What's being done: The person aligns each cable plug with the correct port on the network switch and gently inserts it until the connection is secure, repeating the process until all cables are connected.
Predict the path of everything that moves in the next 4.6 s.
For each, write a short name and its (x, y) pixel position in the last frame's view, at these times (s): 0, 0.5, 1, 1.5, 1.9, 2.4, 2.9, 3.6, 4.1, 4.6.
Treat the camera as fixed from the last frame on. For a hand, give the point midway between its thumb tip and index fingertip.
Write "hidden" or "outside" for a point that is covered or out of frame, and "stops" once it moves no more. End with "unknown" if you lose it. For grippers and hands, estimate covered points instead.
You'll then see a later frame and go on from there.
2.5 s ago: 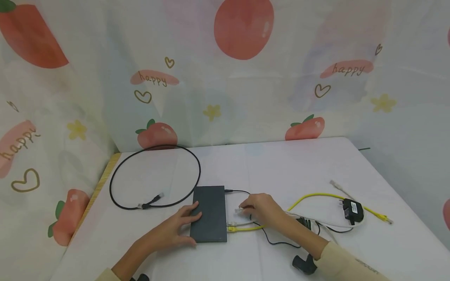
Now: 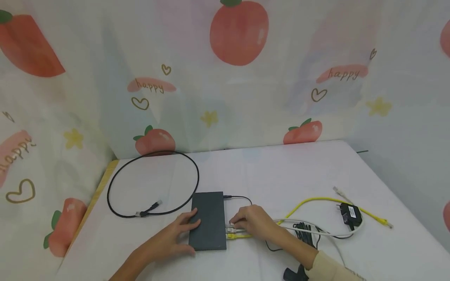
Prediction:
white ethernet cable: (333, 235) (333, 235) (334, 241) (335, 243) stops
right hand: (241, 225) (240, 224) (238, 224) (237, 224) (237, 224) (236, 221) (227, 209) (189, 199) (165, 202) (154, 216)

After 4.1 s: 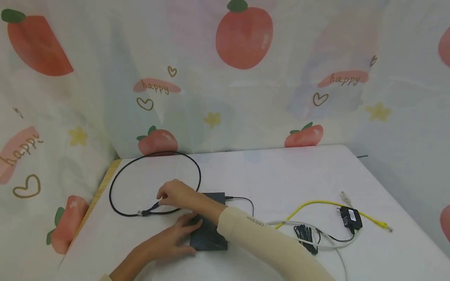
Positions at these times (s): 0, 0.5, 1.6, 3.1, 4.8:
black ethernet cable: (168, 151) (168, 152) (152, 154) (152, 161) (379, 178)
right hand: (167, 201) (156, 215) (157, 185) (247, 104) (382, 103)

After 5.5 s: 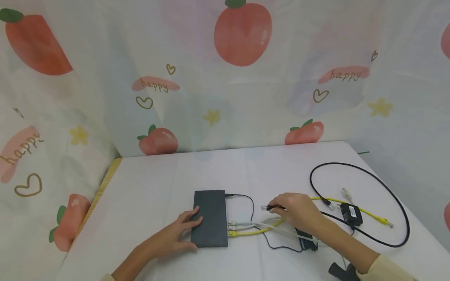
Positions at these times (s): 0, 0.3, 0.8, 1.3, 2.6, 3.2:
black ethernet cable: (399, 201) (395, 208) (392, 214) (392, 215) (392, 219) hidden
right hand: (277, 209) (261, 215) (245, 216) (243, 217) (239, 217) unknown

